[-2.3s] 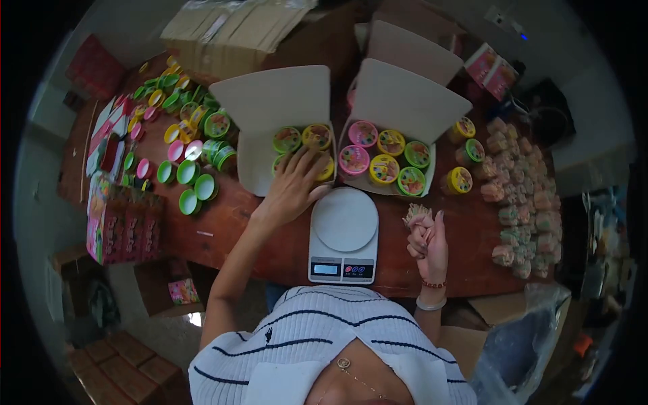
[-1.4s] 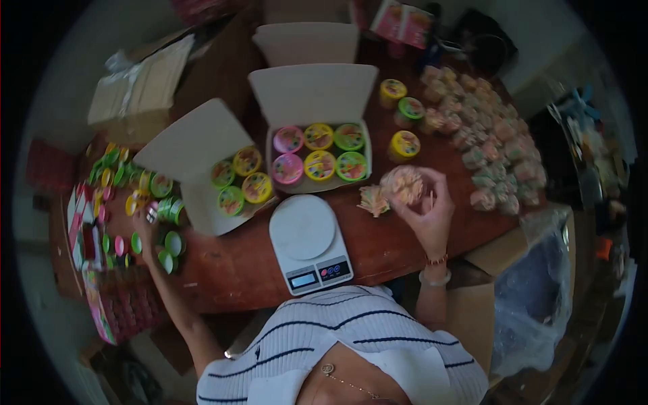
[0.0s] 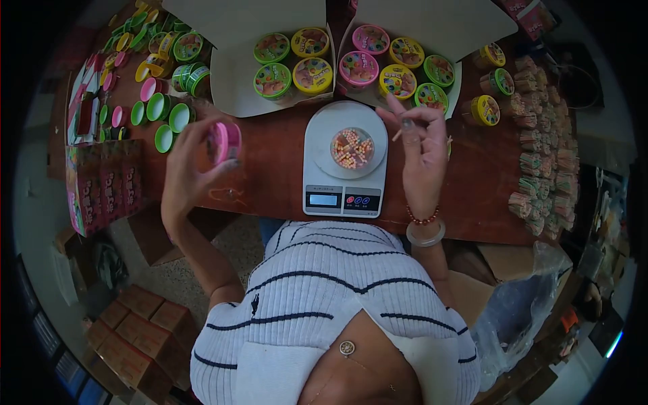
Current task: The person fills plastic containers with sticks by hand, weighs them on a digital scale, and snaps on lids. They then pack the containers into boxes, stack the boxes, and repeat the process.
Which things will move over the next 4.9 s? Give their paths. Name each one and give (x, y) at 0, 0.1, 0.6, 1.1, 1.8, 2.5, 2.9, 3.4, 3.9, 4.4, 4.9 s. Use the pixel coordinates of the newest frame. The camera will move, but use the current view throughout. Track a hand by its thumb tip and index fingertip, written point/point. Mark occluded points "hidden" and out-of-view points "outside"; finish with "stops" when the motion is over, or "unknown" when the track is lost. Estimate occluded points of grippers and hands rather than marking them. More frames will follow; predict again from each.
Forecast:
pink plastic lid: (225, 144) (245, 157) (235, 159) (223, 158) (222, 154) (214, 159) (217, 160) (226, 153) (222, 156) stops
thin candy stick: (397, 135) (373, 136) hidden hidden hidden hidden hidden hidden hidden hidden hidden
thin candy stick: hidden hidden hidden (447, 141) (373, 138) hidden hidden hidden hidden hidden hidden
thin candy stick: hidden hidden hidden hidden hidden hidden hidden (379, 144) (347, 139) hidden hidden
left hand: (231, 161)/(217, 117) (248, 173)/(239, 130) (243, 174)/(233, 136) (229, 170)/(218, 135) (228, 166)/(213, 133) (223, 170)/(209, 138) (225, 171)/(209, 139) (232, 167)/(218, 132) (228, 169)/(214, 136) stops
right hand: (402, 122)/(402, 115) (383, 121)/(383, 116) (431, 145)/(442, 136) (448, 139)/(450, 137) (390, 139)/(394, 130) (450, 140)/(453, 134) (454, 151)/(456, 145) (391, 139)/(388, 123) (360, 152)/(347, 141) (424, 152)/(428, 140) (426, 154)/(427, 145)

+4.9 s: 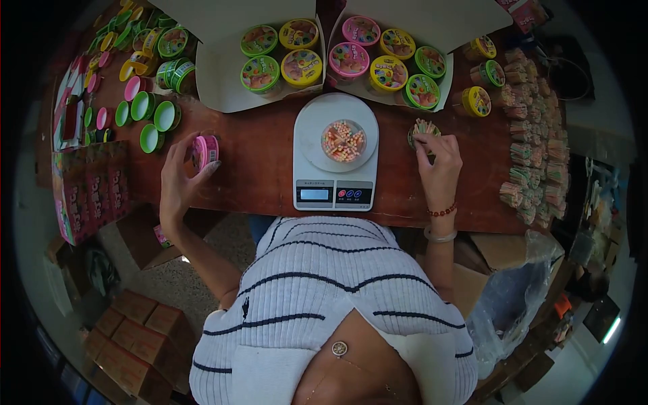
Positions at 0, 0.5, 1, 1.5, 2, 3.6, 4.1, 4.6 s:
clear plastic container of orange sticks: (343, 141) (343, 141) (343, 141) (343, 141) (343, 141) (336, 145) (330, 144) (348, 142)
pink plastic lid: (206, 153) (206, 152) (206, 152) (207, 151) (207, 152) (308, 134) (304, 143) (325, 136)
thin candy stick: hidden hidden (422, 136) (366, 145) (356, 124) hidden hidden hidden
left hand: (214, 164)/(197, 133) (213, 163)/(198, 133) (213, 163)/(198, 132) (214, 162)/(198, 130) (212, 164)/(196, 132) (321, 145)/(310, 106) (323, 151)/(309, 111) (346, 138)/(329, 106)
right hand: (418, 146)/(419, 136) (417, 144)/(419, 136) (424, 140)/(426, 133) (381, 146)/(381, 136) (362, 129)/(364, 118) (318, 169)/(338, 121) (346, 127)/(321, 124) (373, 107)/(337, 115)

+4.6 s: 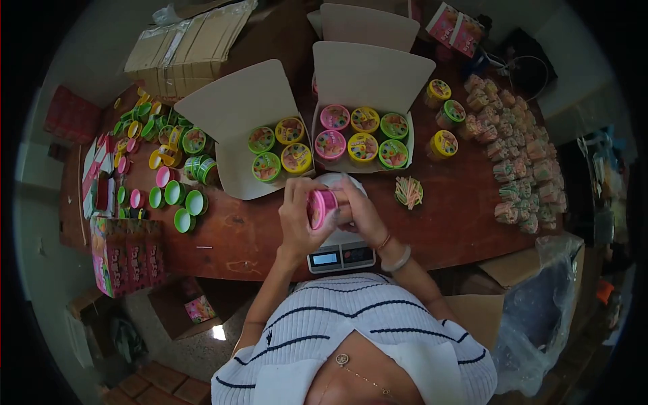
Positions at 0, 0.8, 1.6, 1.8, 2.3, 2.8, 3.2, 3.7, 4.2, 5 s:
clear plastic container of orange sticks: (339, 210) (345, 216) (239, 153) stops
pink plastic lid: (321, 209) (332, 214) (236, 147) stops
clear plastic container of multicolored sticks: hidden hidden (340, 211) (319, 211) (326, 207) (326, 207) (326, 207) (326, 207) (326, 207) (332, 210)
pink plastic lid: (164, 176) (164, 176) (164, 176) (159, 175) (146, 173) (259, 235) stops
small bunch of candy sticks: hidden hidden hidden hidden hidden hidden (401, 183) (410, 184) (338, 199) (318, 204)
left hand: (331, 206)/(316, 185) (352, 220)/(349, 191) (231, 140)/(213, 133) (167, 160)/(151, 163) (156, 168)/(140, 164) (263, 250)/(260, 218) (260, 240)/(255, 216) (247, 235)/(242, 216) (338, 206)/(344, 192) (312, 211)/(311, 202)
right hand: (346, 179)/(327, 190) (355, 186)/(346, 207) (344, 218)/(358, 186) (321, 226)/(338, 181) (435, 194)/(442, 182) (413, 191)/(422, 175) (400, 185)/(406, 178) (412, 183)/(413, 178) (349, 205)/(355, 194) (326, 222)/(332, 191)

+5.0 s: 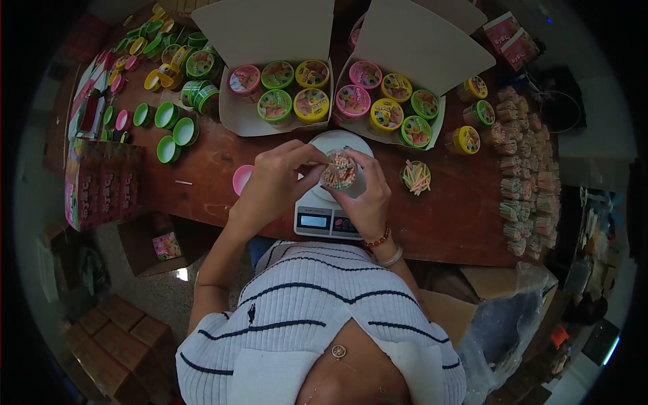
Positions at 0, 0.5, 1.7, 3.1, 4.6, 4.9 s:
pink plastic lid: (243, 180) (243, 180) (243, 180) (243, 180) (310, 162) (325, 169)
left hand: (320, 168)/(323, 158) (335, 168)/(341, 144) (265, 149)/(254, 143) (326, 163)/(330, 153) (304, 184)/(313, 133) (334, 192)/(344, 144)
right hand: (329, 183)/(348, 152) (393, 178)/(411, 161) (350, 172)/(354, 163) (397, 165)/(398, 156) (374, 182)/(392, 149) (330, 194)/(351, 153)

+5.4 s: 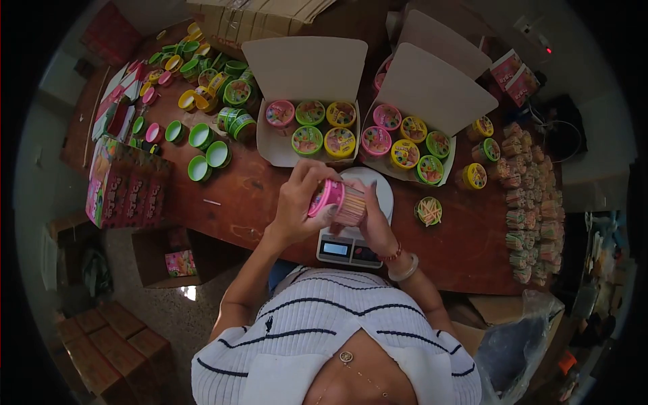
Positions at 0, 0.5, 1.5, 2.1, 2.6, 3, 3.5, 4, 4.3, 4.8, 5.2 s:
pink plastic lid: (279, 112) (279, 112) (279, 112) (279, 112) (279, 112) (228, 166) (227, 167) hidden hidden hidden hidden
clear plastic container of multicolored sticks: (349, 205) (329, 194) (301, 184) (267, 136) hidden hidden hidden hidden hidden hidden hidden
pink plastic lid: (326, 199) (299, 195) (281, 181) (262, 128) (273, 149) (242, 196) (238, 197) hidden hidden hidden hidden
pink printed box with flip lid: (308, 109) (308, 109) (308, 109) (308, 109) (305, 113) (253, 152) (258, 154) (254, 184) (253, 175) stops
left hand: (336, 201)/(329, 171) (305, 192)/(305, 169) (290, 179)/(284, 159) (278, 134)/(260, 114) (251, 143)/(248, 149) (232, 181)/(208, 164) (220, 175)/(204, 157) (230, 229)/(221, 202) (225, 220)/(216, 200) (242, 211)/(231, 183) (249, 215)/(237, 187)
right hand: (362, 193)/(345, 183) (314, 203)/(320, 176) (304, 174)/(301, 166) (335, 134)/(348, 120) (344, 120)/(351, 113) (281, 166)/(293, 133) (299, 143)/(303, 122) (307, 197)/(300, 170) (312, 179)/(301, 156) (312, 181)/(297, 165) (304, 199)/(280, 171)

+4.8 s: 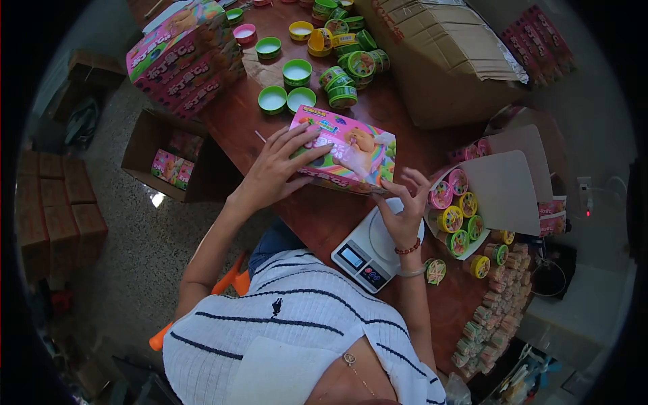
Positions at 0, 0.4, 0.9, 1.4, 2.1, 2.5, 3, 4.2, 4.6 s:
pink printed box with flip lid: (342, 150) (339, 150) (245, 78) (158, 23) stops
pink printed box with flip lid: (476, 200) (476, 200) (476, 200) (476, 200) (476, 200) (478, 203) (456, 211) (462, 217) (462, 216)
left hand: (305, 175)/(322, 144) (304, 181)/(319, 150) (222, 138)/(157, 101) (136, 70)/(111, 64) (384, 141)/(395, 124) (455, 198)/(458, 167) (448, 174)/(459, 164) (427, 194)/(434, 187) (425, 192)/(432, 186)
right hand: (383, 194)/(388, 174) (362, 202)/(367, 166) (318, 121)/(345, 50) (203, 22)/outside (507, 226)/(519, 224) (463, 231)/(484, 235) (477, 235)/(486, 226) (454, 259)/(470, 255) (451, 259)/(468, 255)

